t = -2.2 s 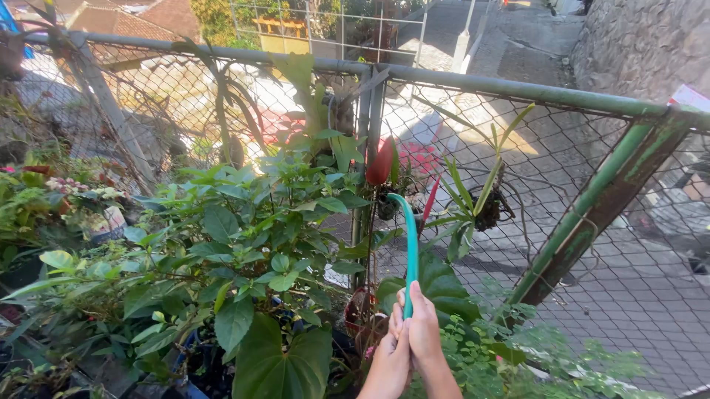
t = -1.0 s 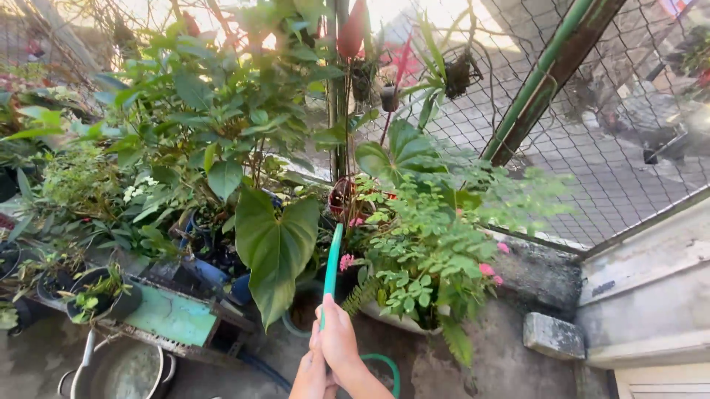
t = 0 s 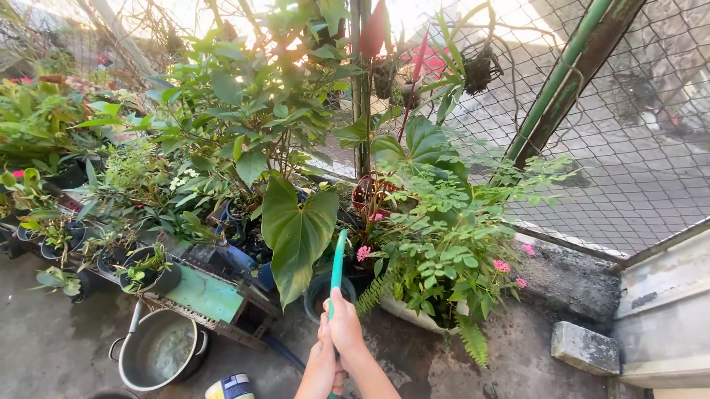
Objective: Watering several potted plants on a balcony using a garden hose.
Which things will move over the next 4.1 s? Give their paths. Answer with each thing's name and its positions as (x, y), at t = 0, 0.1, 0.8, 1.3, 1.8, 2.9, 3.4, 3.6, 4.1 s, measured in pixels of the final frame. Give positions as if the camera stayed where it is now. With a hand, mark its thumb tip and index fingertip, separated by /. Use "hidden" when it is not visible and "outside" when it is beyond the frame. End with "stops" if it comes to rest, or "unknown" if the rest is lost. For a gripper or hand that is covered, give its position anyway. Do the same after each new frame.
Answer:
green garden hose: (336, 274) (337, 271) (354, 267) (346, 269) (349, 275) (362, 272) (357, 268) (360, 266) (365, 266)
left hand: (326, 326)/(330, 317) (327, 324)/(333, 318) (345, 319)/(343, 306) (344, 325)/(348, 315) (349, 329)/(354, 328) (358, 326)/(358, 315) (354, 324)/(364, 321) (357, 324)/(361, 318) (360, 324)/(359, 315)
right hand: (338, 287)/(327, 310) (337, 285)/(328, 309) (355, 283)/(343, 303) (349, 288)/(338, 310) (353, 293)/(340, 313) (364, 291)/(351, 310) (363, 288)/(348, 308) (365, 288)/(350, 307) (369, 287)/(355, 307)

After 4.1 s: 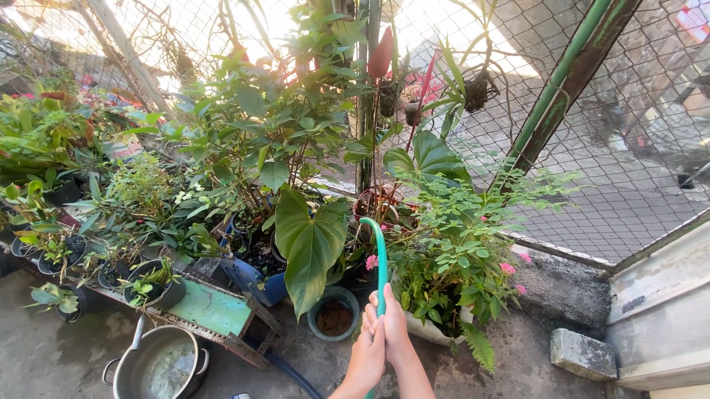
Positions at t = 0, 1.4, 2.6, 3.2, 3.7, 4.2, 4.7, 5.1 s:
green garden hose: (383, 266) (381, 279) (377, 278) (380, 279) (376, 278) (376, 274) (376, 269) (366, 269)
left hand: (380, 322)/(376, 316) (381, 331)/(389, 335) (380, 332)/(390, 332) (379, 330)/(386, 328) (380, 329)/(384, 325) (379, 326)/(388, 328) (371, 318)/(382, 331) (365, 319)/(379, 332)
right hand: (388, 285)/(376, 304) (388, 295)/(376, 316) (385, 294)/(374, 315) (388, 296)/(375, 316) (384, 294)/(374, 315) (384, 292)/(374, 313) (380, 283)/(368, 303) (373, 282)/(361, 305)

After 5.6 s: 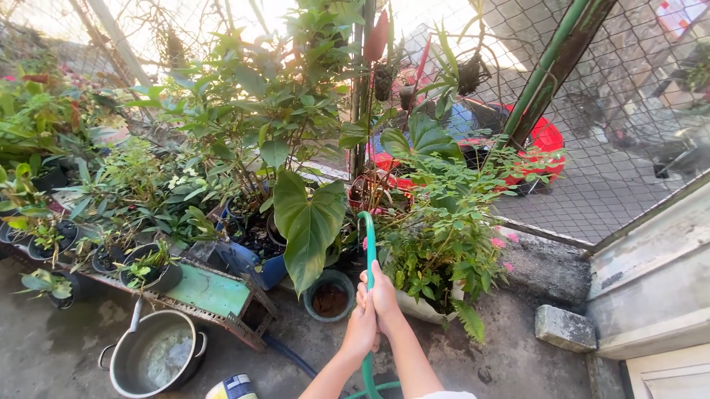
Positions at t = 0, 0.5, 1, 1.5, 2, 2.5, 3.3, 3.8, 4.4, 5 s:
green garden hose: (372, 247) (369, 248) (380, 251) (424, 261) (421, 267) (372, 253) (337, 252) (331, 249) (341, 243) (355, 232)
left hand: (369, 294)/(379, 313) (366, 294)/(376, 316) (373, 300)/(383, 320) (404, 308)/(414, 329) (409, 315)/(419, 334) (371, 302)/(384, 317) (323, 298)/(334, 324) (315, 295)/(324, 322) (326, 291)/(343, 308) (348, 284)/(361, 279)
right hand: (376, 260)/(365, 281) (373, 262)/(362, 282) (384, 267)/(370, 286) (425, 279)/(407, 297) (425, 285)/(410, 304) (379, 268)/(367, 289) (339, 265)/(325, 286) (333, 263)/(318, 284) (343, 260)/(328, 279) (357, 252)/(342, 272)

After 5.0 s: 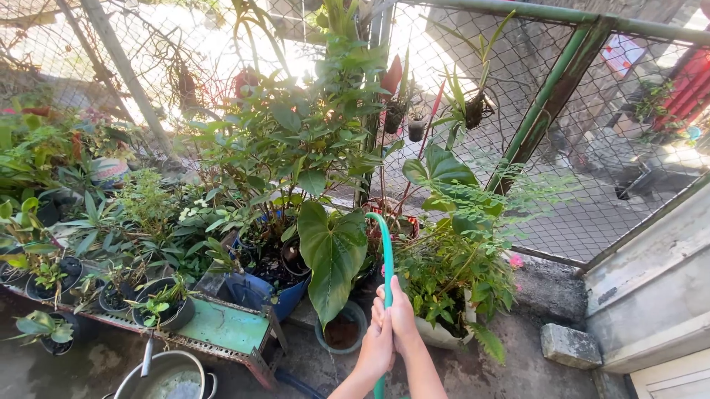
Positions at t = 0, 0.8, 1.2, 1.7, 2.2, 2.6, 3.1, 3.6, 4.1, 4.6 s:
green garden hose: (388, 257) (394, 259) (392, 257) (389, 256) (386, 252) (387, 243) (387, 245) (389, 246) (397, 257) (402, 272)
left hand: (384, 310)/(394, 304) (388, 309)/(399, 316) (388, 306)/(394, 304) (385, 306)/(396, 316) (386, 303)/(393, 310) (389, 294)/(395, 305) (387, 292)/(395, 297) (390, 295)/(396, 303) (396, 305)/(402, 314) (400, 316)/(411, 331)
right hand: (395, 276)/(382, 297) (400, 276)/(387, 296) (398, 274)/(384, 293) (395, 273)/(382, 293) (395, 267)/(382, 287) (396, 257)/(383, 277) (395, 259)/(382, 280) (398, 261)/(385, 281) (404, 272)/(392, 290) (409, 284)/(396, 304)

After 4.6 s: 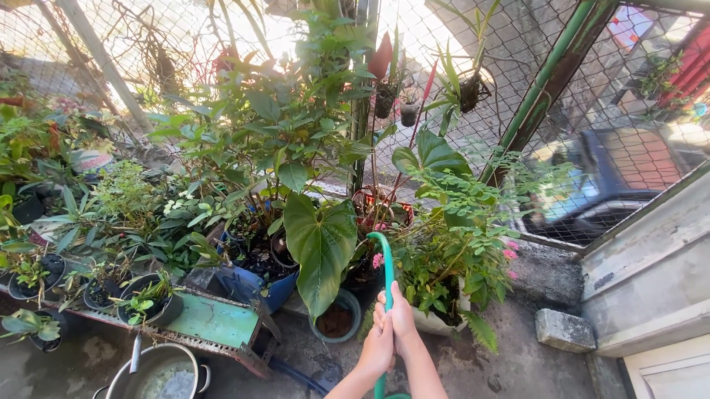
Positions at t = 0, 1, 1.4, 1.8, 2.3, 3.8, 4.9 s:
green garden hose: (389, 268) (377, 270) (380, 272) (393, 278) (410, 278) (290, 280) (245, 284)
left hand: (387, 314)/(398, 329) (374, 316)/(385, 332) (377, 319)/(387, 335) (389, 326)/(399, 340) (410, 328)/(409, 328) (304, 338)/(294, 333) (244, 338)/(255, 359)
right hand: (396, 282)/(383, 302) (384, 284)/(371, 306) (387, 286)/(374, 307) (400, 293)/(386, 314) (417, 296)/(405, 316) (297, 301)/(289, 327) (245, 302)/(230, 326)

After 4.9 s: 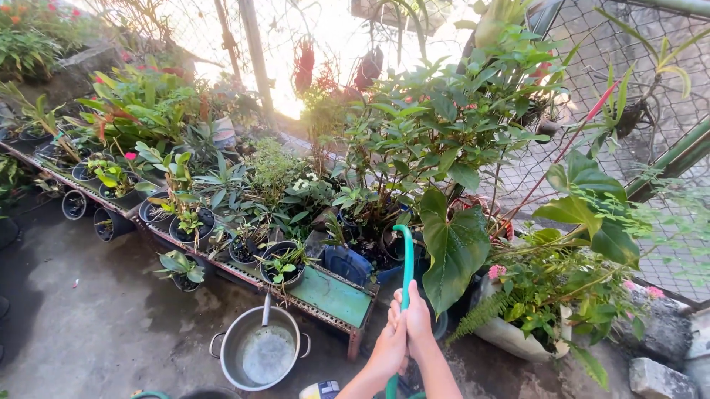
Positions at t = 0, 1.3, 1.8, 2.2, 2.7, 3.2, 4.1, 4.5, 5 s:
green garden hose: (408, 266) (431, 257) (435, 245) (434, 242) (435, 245) (436, 242) (440, 249) (439, 255) (433, 263)
left hand: (402, 315)/(409, 337) (428, 298)/(435, 312) (432, 290)/(433, 298) (430, 285)/(429, 292) (430, 285)/(430, 292) (433, 283)/(429, 282) (435, 289)/(433, 297) (432, 295)/(434, 304) (426, 303)/(432, 320)
right hand: (414, 282)/(399, 301) (436, 269)/(423, 285) (440, 261)/(428, 278) (438, 258)/(425, 273) (440, 259)/(426, 274) (441, 257)/(429, 273) (444, 264)/(430, 279) (444, 270)/(429, 284) (439, 276)/(425, 292)

